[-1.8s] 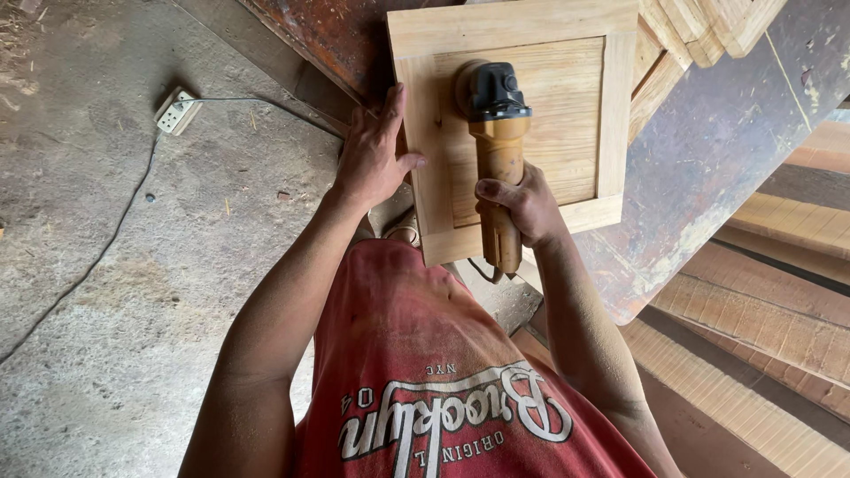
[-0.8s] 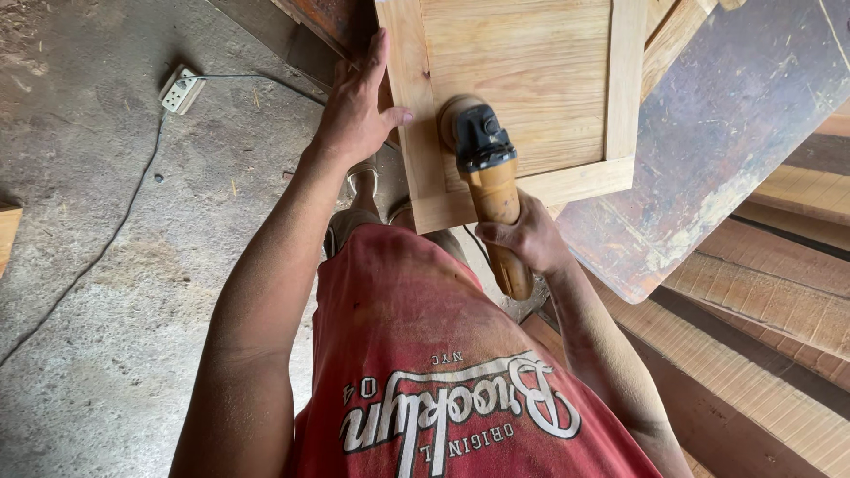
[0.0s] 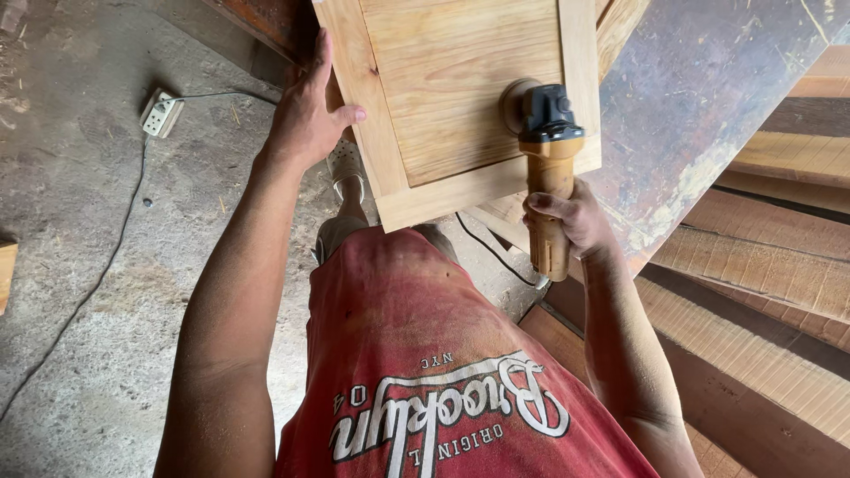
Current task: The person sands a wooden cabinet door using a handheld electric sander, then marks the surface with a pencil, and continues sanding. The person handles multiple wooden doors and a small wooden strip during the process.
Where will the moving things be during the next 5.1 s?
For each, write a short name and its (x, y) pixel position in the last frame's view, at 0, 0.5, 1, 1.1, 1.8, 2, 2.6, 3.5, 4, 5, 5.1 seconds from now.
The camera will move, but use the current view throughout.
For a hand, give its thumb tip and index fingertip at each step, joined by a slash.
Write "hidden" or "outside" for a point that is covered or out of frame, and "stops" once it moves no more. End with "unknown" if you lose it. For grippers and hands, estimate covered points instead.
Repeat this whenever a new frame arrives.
small square wooden cabinet door: (467, 80) (460, 78) (483, 52) (488, 54) (483, 49) (479, 50) (483, 58) (482, 78) (461, 82) (413, 134) (415, 136)
yellow and black electric sander: (549, 173) (518, 177) (504, 168) (526, 161) (518, 154) (541, 137) (526, 132) (516, 114) (615, 150) (558, 254) (532, 258)
left hand: (366, 114)/(319, 29) (368, 113)/(349, 37) (427, 53)/outside (428, 53)/outside (428, 73)/(420, 2) (420, 100)/(423, 36) (403, 173)/(379, 102) (422, 229)/(441, 199) (332, 196)/(379, 182) (334, 56)/outside (388, 25)/outside
right hand: (530, 200)/(533, 187) (506, 203)/(508, 187) (491, 193)/(492, 173) (510, 176)/(507, 169) (503, 166)/(507, 161) (519, 145)/(519, 146) (506, 143)/(508, 143) (501, 138)/(501, 129) (594, 192)/(583, 155) (538, 290)/(534, 264) (507, 297)/(509, 272)

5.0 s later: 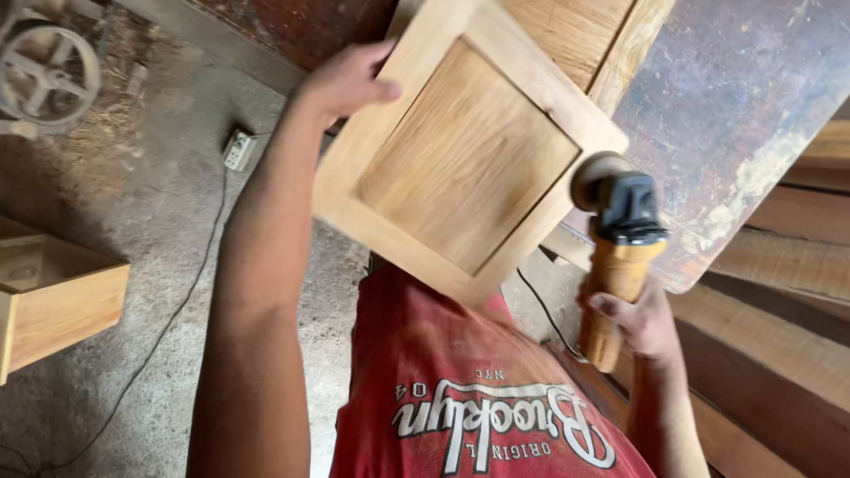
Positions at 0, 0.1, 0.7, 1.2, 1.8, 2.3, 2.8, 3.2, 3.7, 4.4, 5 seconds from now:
small square wooden cabinet door: (467, 157) (470, 158) (513, 167) (524, 165) (512, 150) (519, 137) (520, 133) (521, 128) (524, 137) (532, 127) (523, 121)
yellow and black electric sander: (619, 263) (591, 268) (494, 212) (527, 194) (601, 144) (592, 129) (573, 168) (576, 152) (598, 222) (532, 216) (530, 202)
left hand: (395, 96)/(402, 40) (442, 64)/(442, 18) (379, 116)/(365, 84) (391, 118)/(376, 88) (394, 104)/(380, 76) (397, 84)/(382, 60) (402, 73)/(386, 45) (401, 74)/(386, 42) (404, 82)/(388, 35) (455, 134)/(463, 77) (429, 128)/(409, 73)
right hand: (599, 299)/(594, 273) (568, 307)/(568, 282) (492, 252)/(489, 218) (521, 235)/(519, 208) (588, 172)/(588, 156) (574, 154)/(573, 144) (558, 190)/(561, 179) (556, 168)/(557, 164) (577, 225)/(573, 227) (517, 244)/(526, 220) (516, 233)/(521, 210)

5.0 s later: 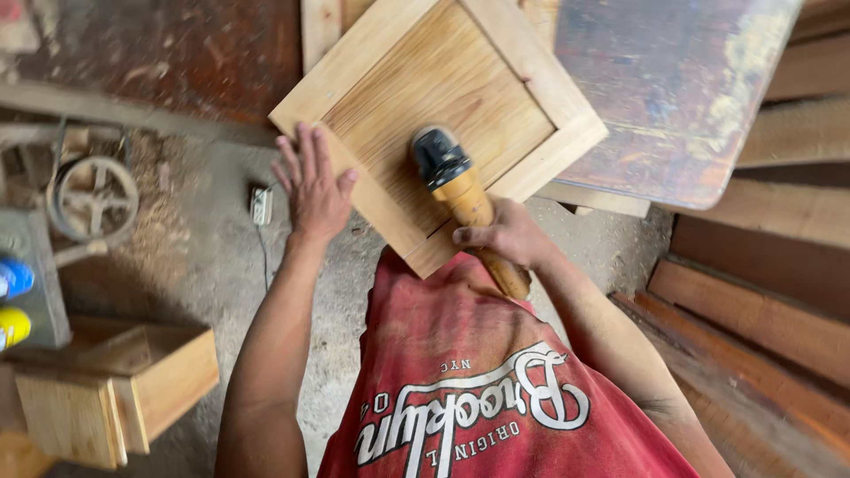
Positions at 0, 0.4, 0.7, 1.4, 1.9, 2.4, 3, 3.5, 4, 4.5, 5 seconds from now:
small square wooden cabinet door: (438, 122) (411, 113) (397, 104) outside outside outside outside outside (402, 8) (407, 32) (359, 100)
yellow and black electric sander: (465, 203) (485, 198) (580, 187) (686, 209) outside outside outside (820, 380) outside outside (737, 213)
left hand: (354, 171)/(315, 132) (441, 266)/(418, 221) (410, 238)/(413, 203) (157, 97)/(83, 54) (524, 129)/outside (595, 173)/(739, 92) outside outside (322, 15)/(309, 27) (342, 139)/(336, 136) (300, 231)/(305, 224)
right hand: (460, 240)/(463, 211) (502, 218)/(502, 199) (589, 209)/(575, 172) (660, 217)/(646, 188) (724, 167)/(710, 109) outside (722, 277)/(716, 266) (722, 322)/(716, 317) (780, 287)/(764, 274) outside/(832, 214) (736, 210)/(704, 159)

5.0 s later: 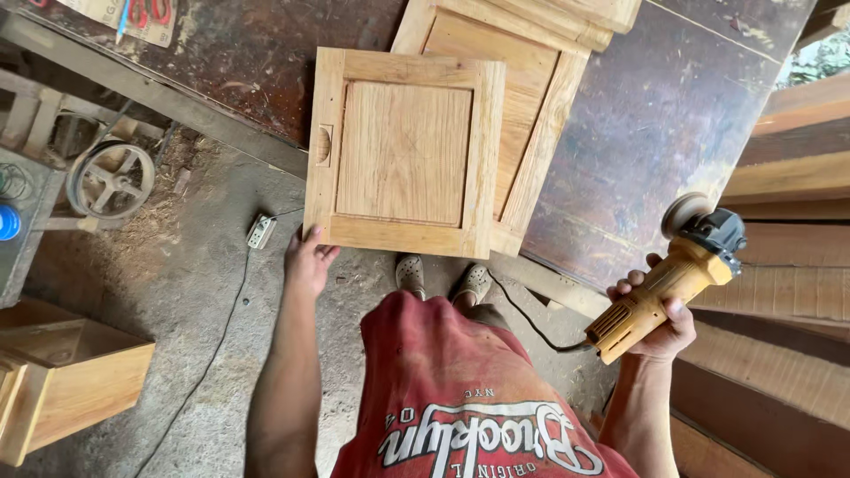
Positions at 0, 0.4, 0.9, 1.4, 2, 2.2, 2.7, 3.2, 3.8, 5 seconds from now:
small square wooden cabinet door: (404, 153) (394, 164) (388, 170) (385, 170) (402, 139) (411, 105) (471, 25) (469, 154) (569, 215) (482, 182)
yellow and black electric sander: (668, 281) (646, 240) (641, 225) (624, 224) (648, 247) (655, 260) (646, 249) (710, 275) stops
blue pencil: (124, 19) (124, 19) (124, 19) (124, 19) (124, 19) (124, 19) hidden hidden (256, 5) (698, 326)
left hand: (319, 220)/(323, 219) (336, 243)/(338, 238) (347, 262)/(353, 259) (328, 256)/(328, 249) (320, 202)/(318, 177) (310, 148)/(305, 114) (430, 119)/(446, 55) (527, 248)/(553, 233) (284, 61)/(279, 47) (470, 125)/(447, 101)
right hand: (672, 301)/(655, 261) (618, 242)/(627, 218) (619, 247)/(659, 227) (601, 250)/(648, 225) (616, 255)/(661, 253) (628, 262)/(666, 266) (619, 304)/(646, 303) (514, 324)/(516, 300) (511, 334)/(515, 330) (634, 311)/(628, 296)

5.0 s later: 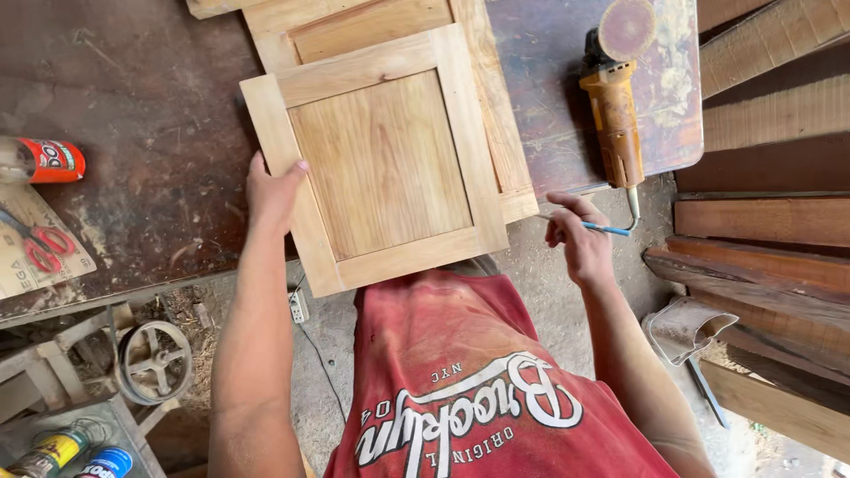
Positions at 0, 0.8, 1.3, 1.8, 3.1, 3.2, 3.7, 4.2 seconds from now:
small square wooden cabinet door: (381, 165) (440, 115) (454, 194) (446, 191) (450, 196) (452, 196) (458, 203) (463, 203)
blue pencil: (588, 226) (681, 133) (594, 169) (583, 160) (536, 124) (521, 115) (464, 82) (455, 81)
left hand: (305, 157)/(274, 147) (242, 208)/(247, 191) (314, 226)/(309, 211) (304, 225)/(300, 208) (374, 146)/(348, 107) stops
right hand: (560, 211)/(548, 198) (653, 95)/(607, 81) (619, 149)/(577, 140) (584, 135)/(565, 126) (512, 115)/(500, 107) (499, 107)/(487, 102) (440, 69)/(427, 69) (430, 66)/(422, 59)

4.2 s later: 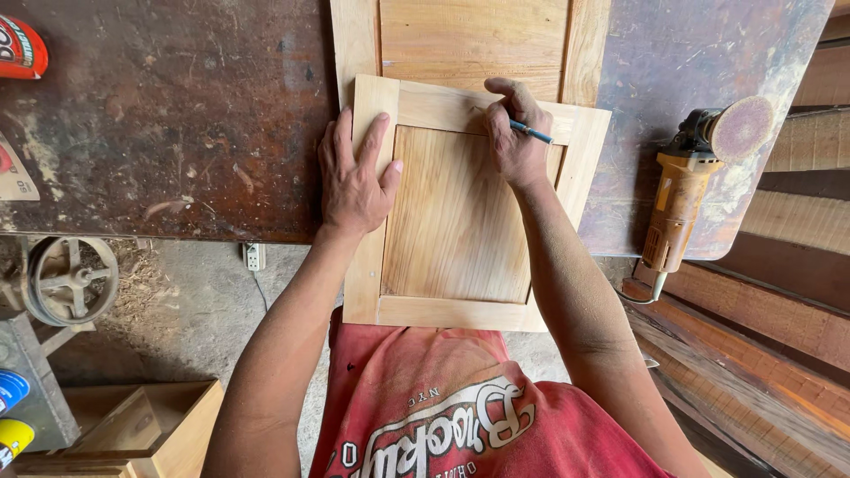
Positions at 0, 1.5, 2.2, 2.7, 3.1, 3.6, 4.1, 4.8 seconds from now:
blue pencil: (521, 127) (520, 125) (522, 121) (523, 122) (549, 134) (486, 113) (484, 114) (498, 107)
right hand: (500, 101)/(491, 85) (500, 110)/(496, 111) (501, 109)/(498, 111) (500, 112)/(495, 116) (529, 124)/(524, 126) (466, 100)/(463, 102) (465, 101)/(463, 107) (475, 101)/(469, 105)

